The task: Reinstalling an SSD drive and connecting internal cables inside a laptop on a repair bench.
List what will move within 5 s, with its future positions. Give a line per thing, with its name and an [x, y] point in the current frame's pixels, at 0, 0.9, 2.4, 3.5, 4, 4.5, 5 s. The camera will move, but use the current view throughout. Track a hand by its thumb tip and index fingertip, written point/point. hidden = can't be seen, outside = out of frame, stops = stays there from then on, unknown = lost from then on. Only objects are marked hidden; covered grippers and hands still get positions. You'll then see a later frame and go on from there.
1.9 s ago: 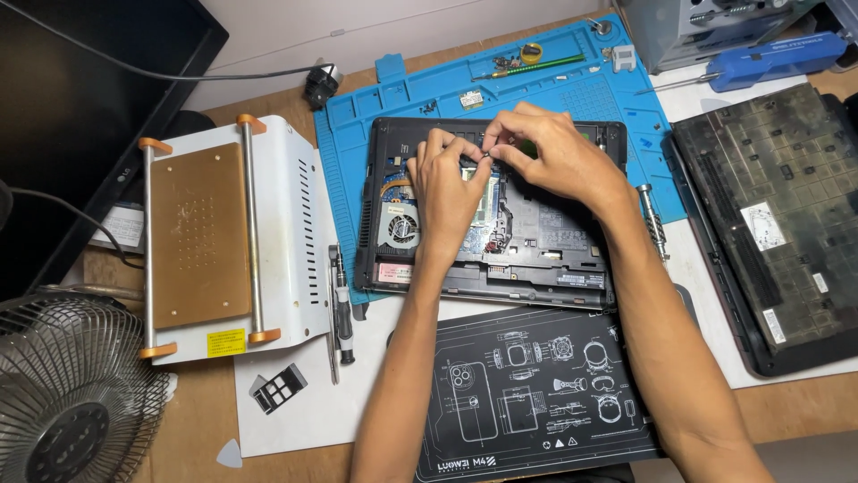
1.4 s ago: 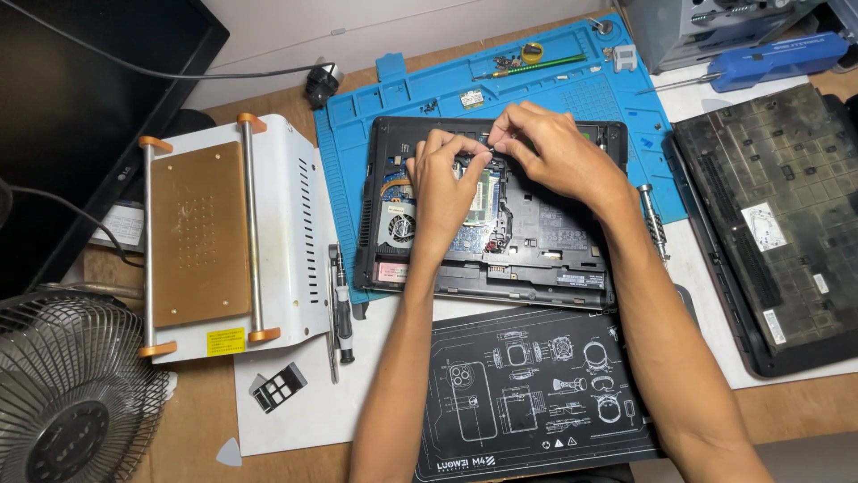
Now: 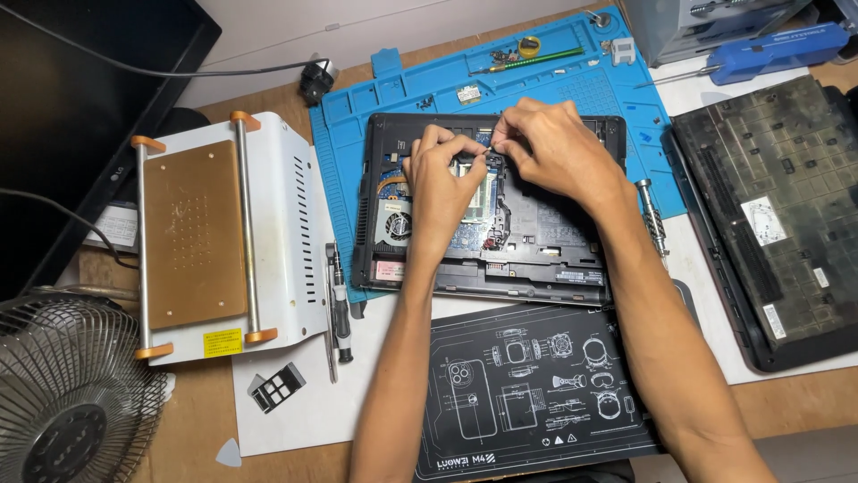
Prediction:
thin black antenna cable: [489, 149] [486, 148] [487, 149] [491, 135] [512, 123] [509, 133] [510, 141]
left hand: [479, 163]/[483, 158] [483, 158]/[482, 158] [481, 158]/[482, 159] [477, 145]/[486, 142] [480, 152]/[485, 147] [479, 154]/[491, 133] [483, 162]/[498, 150]
right hand: [500, 149]/[509, 150] [495, 153]/[506, 148] [496, 148]/[509, 151] [500, 128]/[505, 137] [523, 116]/[508, 115] [512, 136]/[507, 127] [521, 140]/[527, 143]

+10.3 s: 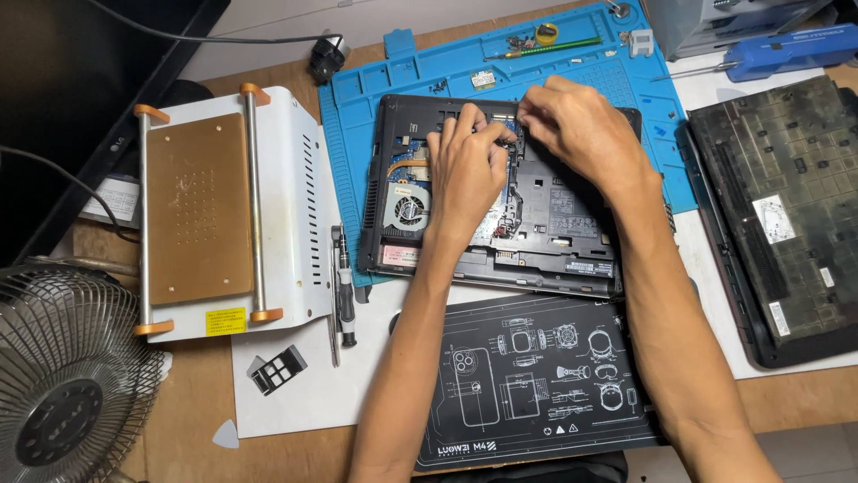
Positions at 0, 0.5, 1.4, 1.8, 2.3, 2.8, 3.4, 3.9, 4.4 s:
left hand: [488, 153]/[510, 140] [489, 154]/[511, 141] [489, 153]/[509, 147] [488, 151]/[510, 147] [488, 151]/[510, 144] [490, 155]/[510, 144] [487, 148]/[505, 123] [478, 138]/[499, 117] [439, 123]/[457, 100]
right hand: [529, 122]/[532, 121] [528, 121]/[533, 122] [528, 126]/[534, 125] [531, 127]/[533, 124] [527, 135]/[530, 120] [521, 138]/[531, 118] [527, 142]/[530, 121] [529, 138]/[532, 118] [535, 85]/[537, 86]

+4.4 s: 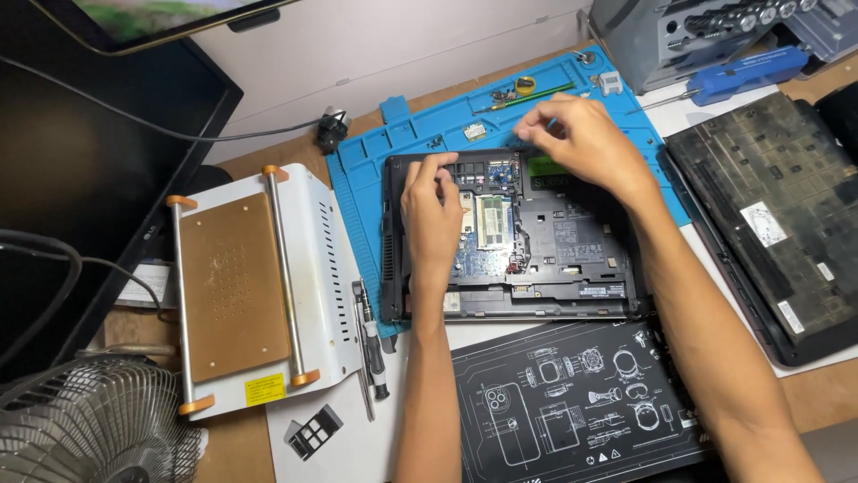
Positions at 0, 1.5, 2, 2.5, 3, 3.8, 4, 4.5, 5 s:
small wireless card with white label: [475, 131] hidden [532, 139] [517, 147] [504, 160] [497, 169] stops
left hand: [440, 178]/[454, 156] [461, 182]/[469, 165] [490, 189]/[501, 172] [500, 190]/[511, 174] [488, 190]/[502, 186] [485, 199]/[501, 194] stops
right hand: [521, 134]/[523, 134] [477, 119]/[487, 119] [544, 141]/[541, 131] [528, 153]/[532, 152] [520, 166]/[526, 165] [512, 176]/[523, 180] [513, 177]/[523, 180] [515, 175]/[517, 174] [504, 178]/[500, 149]

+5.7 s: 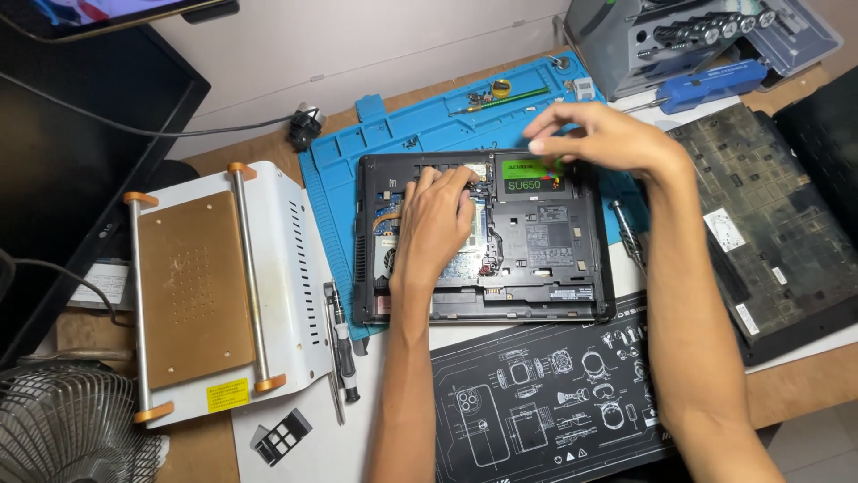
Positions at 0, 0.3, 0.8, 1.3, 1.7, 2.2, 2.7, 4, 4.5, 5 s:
silver precision screwdriver: [629, 236] [629, 236] [638, 229] [642, 148] [626, 112] [516, 121] [518, 123] [530, 138] stops
left hand: [463, 196]/[480, 185] [469, 194]/[480, 182] [466, 193]/[481, 181] [468, 193]/[481, 181] [468, 192]/[481, 182] [468, 193]/[479, 181] [470, 193]/[479, 182] [492, 190]/[479, 180] stops
right hand: [534, 151]/[529, 137] [632, 173]/[625, 186] [621, 199]/[615, 202] [633, 136]/[633, 141] [620, 97]/[631, 94] [519, 117]/[520, 110] [517, 119]/[517, 111] [552, 95]/[544, 95] [543, 103]/[537, 107] [546, 102]/[541, 106]

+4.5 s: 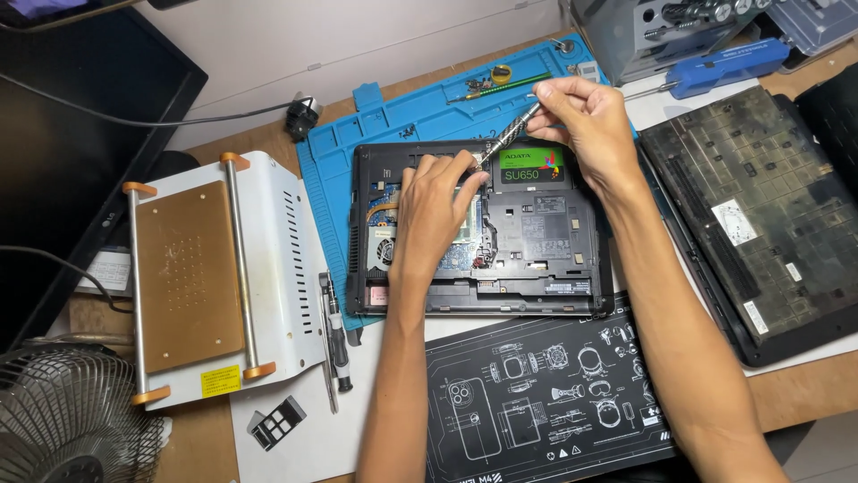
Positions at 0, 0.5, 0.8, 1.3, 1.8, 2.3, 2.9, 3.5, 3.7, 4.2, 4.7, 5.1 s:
silver precision screwdriver: [513, 130] [516, 130] [549, 111] [532, 115] [512, 124] [493, 143] [488, 149] [500, 133] [499, 132] [496, 132] [495, 127] [480, 132]
left hand: [487, 180]/[472, 180] [481, 176]/[472, 183] [480, 175]/[473, 182] [479, 177]/[476, 180] [480, 180]/[476, 181] [473, 181]/[474, 177] [475, 181]/[478, 186] [464, 167]/[462, 179] stops
right hand: [539, 88]/[534, 91] [541, 86]/[538, 91] [566, 68]/[565, 63] [522, 105]/[529, 87] [504, 130]/[516, 119] [485, 154]/[490, 144] [479, 158]/[485, 148] [488, 141]/[500, 134] [487, 139]/[500, 133] [482, 141]/[495, 133] [473, 141]/[500, 104] [478, 133]/[488, 121]

